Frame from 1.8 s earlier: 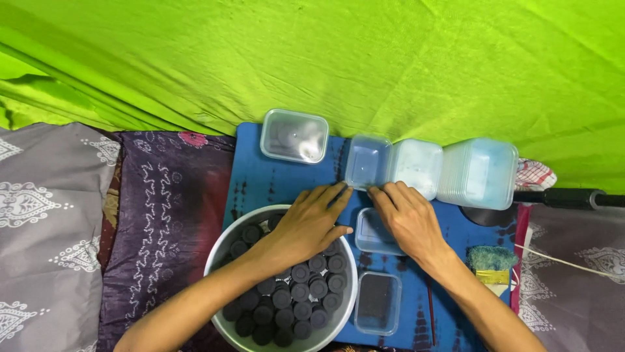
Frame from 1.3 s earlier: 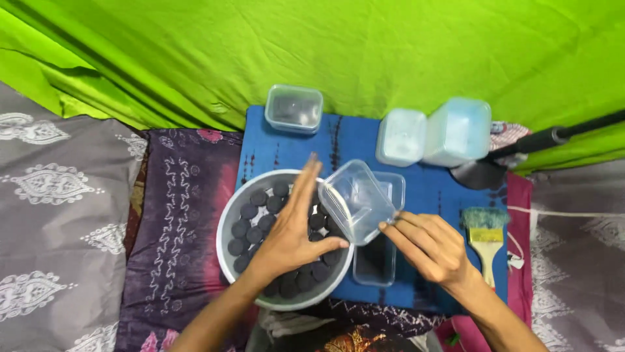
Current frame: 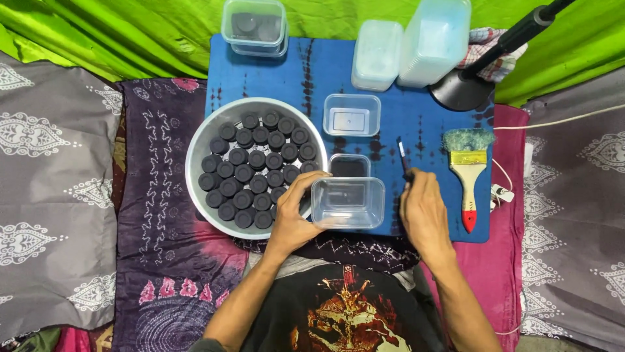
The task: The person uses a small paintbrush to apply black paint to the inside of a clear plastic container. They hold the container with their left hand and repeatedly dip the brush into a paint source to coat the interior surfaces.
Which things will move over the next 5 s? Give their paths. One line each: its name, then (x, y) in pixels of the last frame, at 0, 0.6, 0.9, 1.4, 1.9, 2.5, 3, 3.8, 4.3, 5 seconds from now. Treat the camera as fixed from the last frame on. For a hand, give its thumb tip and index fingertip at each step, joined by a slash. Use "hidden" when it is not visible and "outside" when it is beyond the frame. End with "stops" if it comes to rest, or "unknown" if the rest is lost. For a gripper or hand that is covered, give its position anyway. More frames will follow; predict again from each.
thin red-brown paintbrush: (408, 179) (415, 158) (415, 170) (430, 167) (382, 221) (380, 209) (379, 202) (392, 207) (376, 211) (398, 185)
right hand: (408, 189)/(408, 176) (427, 180)/(423, 178) (488, 224)/(431, 170) (444, 161)/(439, 161) (344, 203)/(357, 213) (340, 200)/(354, 208) (341, 189)/(354, 197) (341, 203)/(359, 208) (340, 214)/(354, 216) (366, 188)/(378, 186)

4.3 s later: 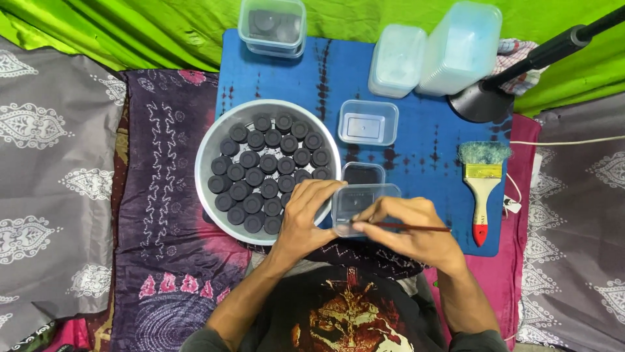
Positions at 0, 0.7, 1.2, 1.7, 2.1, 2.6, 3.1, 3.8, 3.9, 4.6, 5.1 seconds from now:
clear plastic container: (365, 208) (361, 205) (357, 206) (359, 209) (356, 210) (353, 210) (354, 216) (356, 216) (357, 216) (359, 213) (360, 219)
thin red-brown paintbrush: (394, 226) (414, 197) (419, 202) (413, 202) (424, 207) (441, 202) (444, 188) (437, 188) (422, 195) (455, 191) (472, 199)
left hand: (356, 230)/(345, 186) (358, 228)/(341, 184) (360, 227)/(343, 186) (358, 235)/(343, 186) (357, 233)/(342, 188) (356, 234)/(342, 190) (356, 242)/(345, 195) (356, 241)/(342, 187) (354, 242)/(342, 187) (344, 243)/(335, 185) (342, 249)/(334, 189)
right hand: (356, 227)/(370, 229) (381, 199)/(393, 197) (380, 195)/(389, 199) (374, 198)/(377, 198) (387, 206)/(385, 206) (400, 202)/(399, 200) (411, 188)/(410, 184) (402, 190)/(403, 186) (387, 198)/(389, 196) (425, 194)/(424, 191) (452, 202)/(449, 199)

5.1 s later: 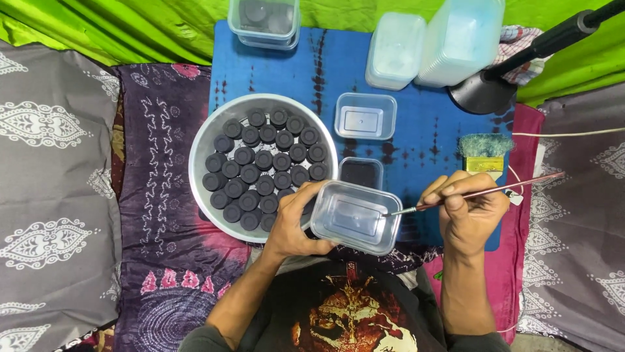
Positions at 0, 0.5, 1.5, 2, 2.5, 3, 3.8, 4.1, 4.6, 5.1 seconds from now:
clear plastic container: (356, 216) (359, 224) (361, 201) (360, 200) (360, 200) (358, 199) (357, 205) stops
thin red-brown paintbrush: (472, 195) (461, 265) (398, 229) (392, 229) (390, 245) (390, 235) (397, 214) (402, 212) (393, 219) (385, 220)
left hand: (338, 246)/(331, 185) (347, 250)/(338, 189) (354, 229)/(336, 182) (352, 230)/(335, 183) (354, 226)/(337, 181) (349, 228)/(332, 181) (347, 235)/(332, 187) (351, 238)/(337, 190) (347, 231)/(330, 187) (346, 231)/(331, 188)
right hand: (451, 197)/(448, 194) (398, 257)/(413, 246) (355, 216)/(370, 221) (364, 217)/(368, 223) (357, 224)/(359, 229) (360, 212)/(360, 216) (355, 204)/(365, 209) (360, 204)/(374, 207) (354, 221)/(368, 220) (352, 219)/(366, 222)

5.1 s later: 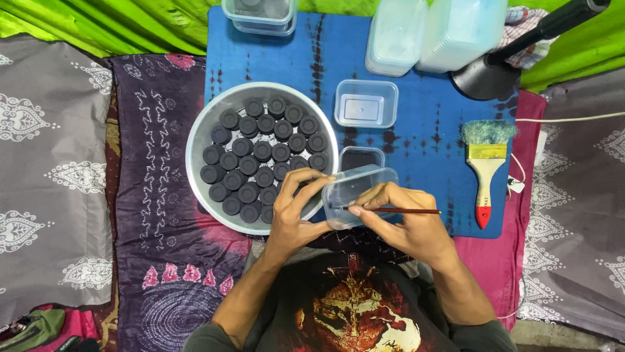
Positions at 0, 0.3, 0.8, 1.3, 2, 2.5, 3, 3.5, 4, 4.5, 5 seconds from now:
thin red-brown paintbrush: (388, 210) (400, 208) (384, 217) (390, 214) (404, 205) (390, 210) (392, 209) (393, 214) (395, 208) (402, 200) (411, 188)
right hand: (353, 210)/(368, 212) (364, 203)/(378, 209) (351, 210)/(363, 217) (367, 212)/(377, 219) (366, 198)/(381, 204) (357, 202)/(373, 209) (354, 200)/(365, 205) (352, 207)/(365, 213) (359, 204)/(371, 211) (369, 192)/(381, 199) (374, 182)/(387, 187)

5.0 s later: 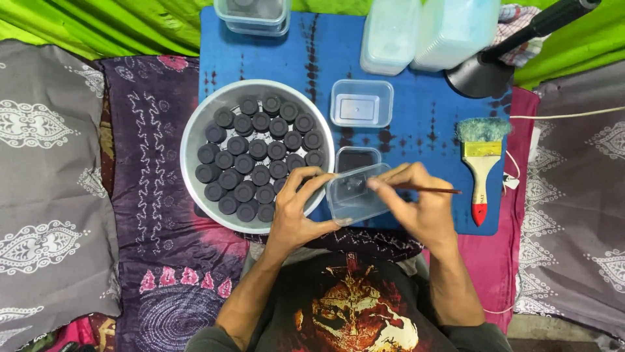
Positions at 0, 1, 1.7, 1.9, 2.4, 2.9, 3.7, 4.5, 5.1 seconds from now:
thin red-brown paintbrush: (408, 187) (409, 188) (414, 192) (418, 192) (424, 194) (398, 199) (403, 197) (418, 217) (399, 220)
right hand: (371, 182)/(384, 187) (381, 180)/(396, 192) (386, 180)/(401, 194) (389, 179)/(404, 192) (396, 179)/(410, 193) (374, 192)/(392, 202) (366, 193)/(384, 200) (369, 211)/(385, 217) (353, 214)/(371, 219)

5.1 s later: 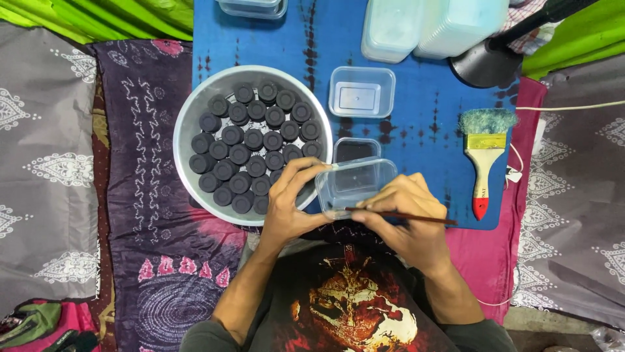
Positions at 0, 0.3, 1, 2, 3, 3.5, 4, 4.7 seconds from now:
clear plastic container: (355, 188) (356, 187) (357, 189) (362, 204) (369, 224) (364, 214) (362, 212) (359, 206)
thin red-brown paintbrush: (397, 215) (386, 208) (381, 206) (392, 210) (411, 242) (402, 243) (395, 241) (389, 225)
left hand: (345, 213)/(329, 168) (344, 214)/(329, 168) (345, 216)/(329, 169) (347, 227)/(336, 181) (354, 251)/(341, 203) (352, 241)/(337, 195) (351, 239)/(334, 194) (351, 236)/(327, 189)
right hand: (351, 208)/(369, 213) (346, 203)/(368, 209) (341, 204)/(358, 208) (353, 216)/(367, 212) (370, 235)/(380, 241) (360, 236)/(371, 244) (356, 239)/(369, 240) (352, 218)/(357, 221)

